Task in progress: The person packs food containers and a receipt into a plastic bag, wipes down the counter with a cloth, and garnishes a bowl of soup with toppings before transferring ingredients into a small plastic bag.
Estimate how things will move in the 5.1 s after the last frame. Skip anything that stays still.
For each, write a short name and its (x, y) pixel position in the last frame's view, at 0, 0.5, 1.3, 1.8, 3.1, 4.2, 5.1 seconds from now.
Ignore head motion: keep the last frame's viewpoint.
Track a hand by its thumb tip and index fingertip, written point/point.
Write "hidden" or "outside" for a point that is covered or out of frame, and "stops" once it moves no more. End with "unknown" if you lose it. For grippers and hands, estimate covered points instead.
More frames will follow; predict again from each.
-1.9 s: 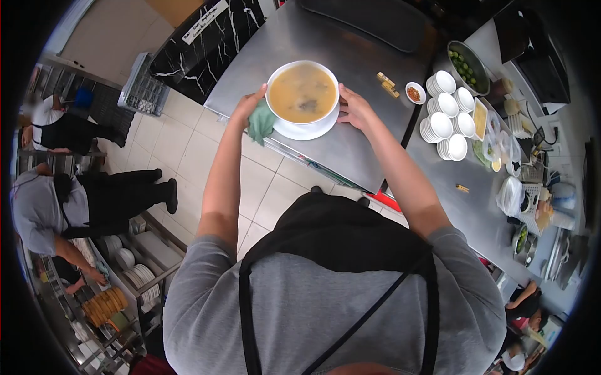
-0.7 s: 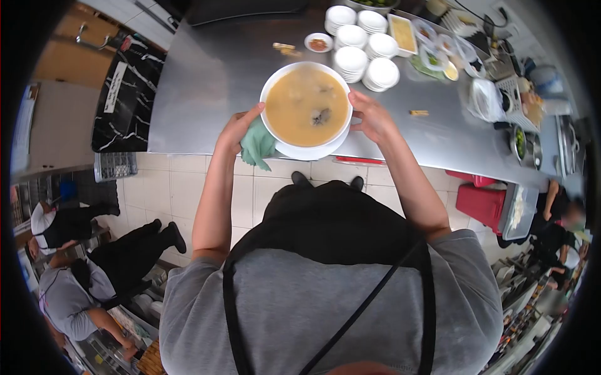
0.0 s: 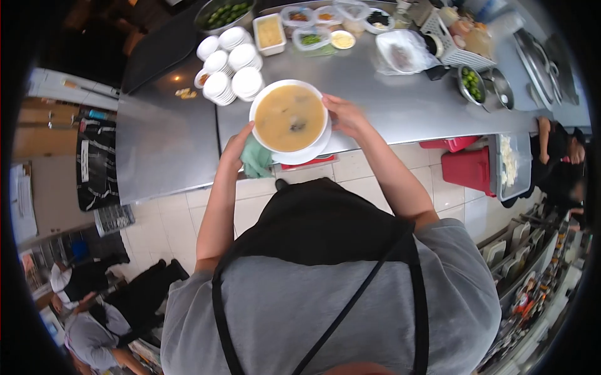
white bowl of soup on a plate: (289, 118) (307, 99) stops
green cloth: (255, 157) (270, 141) (265, 149) stops
metal spoon: hidden hidden (509, 97) (424, 47) (345, 83) (334, 102) (343, 77)
left hand: (252, 122)/(260, 131) (267, 99)/(276, 106) (251, 120)/(260, 125) stops
right hand: (324, 99)/(316, 97) (407, 67)/(403, 61) (518, 100)/(518, 100) (461, 70)/(448, 55) (358, 83)/(342, 82) (358, 94)/(346, 96) (381, 90)/(363, 81)

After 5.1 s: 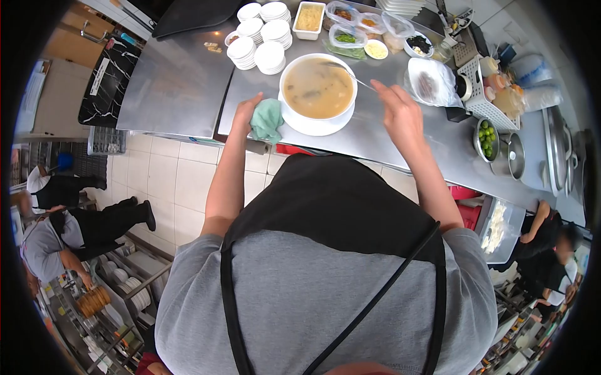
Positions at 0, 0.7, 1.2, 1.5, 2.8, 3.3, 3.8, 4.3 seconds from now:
metal spoon: (353, 76) (358, 82) (513, 158) (513, 148) stops
pinch of chopped green onions: hidden hidden hidden hidden (345, 37) (334, 81) (330, 89) (330, 89)
left hand: (261, 93)/(265, 102) (260, 94)/(267, 101) (259, 94)/(266, 101) (259, 94)/(267, 101) (249, 101)/(248, 103) unknown
right hand: (390, 103)/(374, 88) (393, 113)/(386, 98) (516, 171)/(517, 169) (522, 150)/(527, 154) (345, 36)/(343, 30) (332, 71)/(327, 70) (333, 22)/(330, 20) (344, 16)/(341, 16)

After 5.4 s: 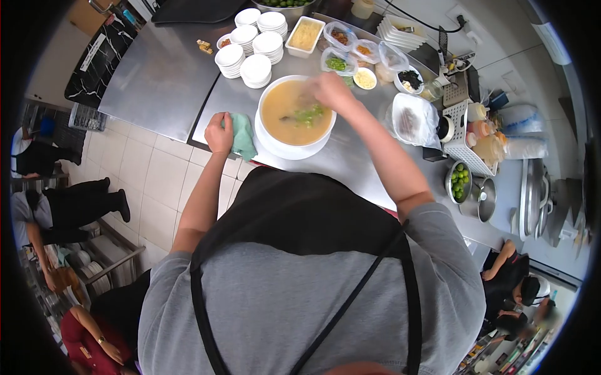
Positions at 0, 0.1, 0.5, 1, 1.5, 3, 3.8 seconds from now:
small metal tongs: hidden hidden hidden hidden (420, 73) (445, 92) hidden
clump of dark seaweed: hidden hidden hidden (410, 80) (412, 81) (293, 132) (293, 132)
right hand: (310, 92)/(304, 88) (308, 95)/(305, 92) (350, 76)/(345, 68) (416, 70)/(419, 71) (422, 71)/(423, 69) (450, 99)/(454, 97) (385, 52)/(386, 46)

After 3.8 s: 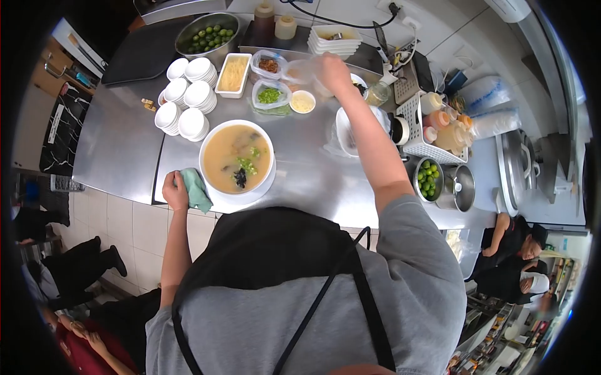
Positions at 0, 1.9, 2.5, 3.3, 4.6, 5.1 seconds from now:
small metal tongs: hidden (357, 88) (357, 88) (373, 86) (369, 79) (364, 68)
clump of pale yellow garnish: hidden (353, 95) (353, 95) (356, 85) (355, 80) (347, 63)
right hand: (312, 70)/(313, 63) (368, 91)/(367, 89) (367, 94)/(366, 92) (386, 87)/(387, 83) (380, 79)/(380, 78) (380, 71)/(380, 67)

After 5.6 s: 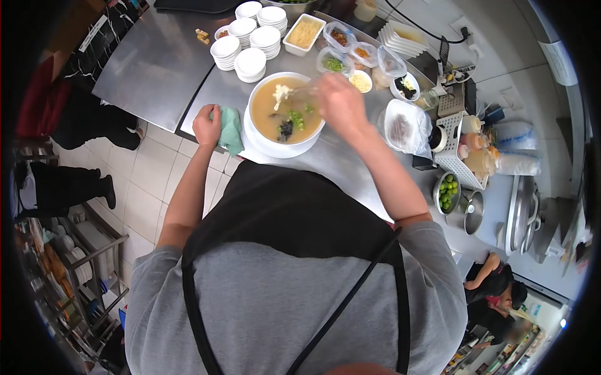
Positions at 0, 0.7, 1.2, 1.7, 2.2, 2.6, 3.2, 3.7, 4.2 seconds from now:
white bowl of soup on a plate: (286, 111) (286, 111) (286, 111) (286, 111) (286, 111) (286, 111) (286, 114) (258, 117) (172, 99)
green cloth: (230, 130) (229, 130) (228, 130) (215, 126) (370, 151) (376, 161) stops
small metal tongs: (302, 92) (320, 80) (415, 86) (407, 89) stops
clump of pale yellow garnish: (281, 94) (271, 111) stops
left hand: (217, 106)/(215, 107) (216, 106)/(215, 107) (218, 106)/(217, 106) (217, 107)/(216, 107) (247, 93)/(250, 87) (252, 82)/(259, 85) (262, 81)/(270, 91) (224, 92)/(234, 100) (142, 90)/(151, 87)
right hand: (322, 97)/(316, 87) (340, 84)/(342, 74) (423, 94)/(424, 98) (376, 94)/(378, 84) (385, 157)/(385, 145) (330, 134)/(334, 128) (321, 130)/(314, 127) (292, 127)/(289, 124) (195, 94)/(196, 94)

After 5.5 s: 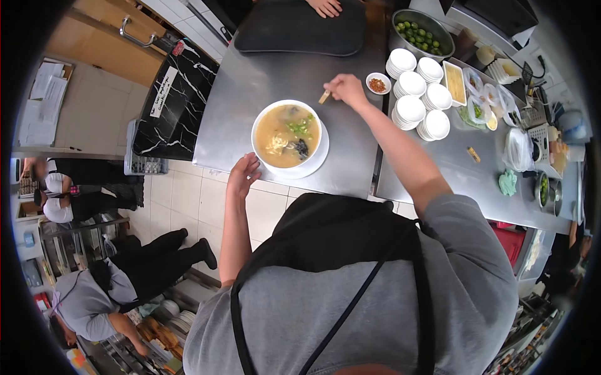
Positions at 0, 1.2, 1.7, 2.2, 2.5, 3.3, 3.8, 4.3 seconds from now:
white bowl of soup on a plate: (287, 136) (290, 139) (292, 117) (294, 91) (295, 90) (302, 91) stops
green cloth: (508, 183) (508, 183) (508, 183) (508, 183) (508, 183) (511, 207) (435, 206) (456, 152)
wooden clothespin: (325, 96) (328, 119) (328, 97) (326, 73) (326, 71) (334, 74) stops
wooden clothespin: (473, 154) (473, 154) (473, 154) (473, 154) (473, 154) (472, 158) (459, 173) (451, 168)
left hand: (245, 155)/(253, 154) (273, 169)/(272, 166) (278, 148)/(276, 147) (281, 125)/(280, 122) (282, 125)/(285, 123) (475, 166)/(477, 161) (465, 183)/(467, 176) (458, 176)/(460, 169)
right hand: (326, 86)/(333, 87) (322, 138)/(320, 130) (379, 153)/(379, 143) (423, 177)/(424, 167) (459, 190)/(461, 181) (517, 211)/(516, 205) (446, 213)/(440, 208) (457, 168)/(456, 158)

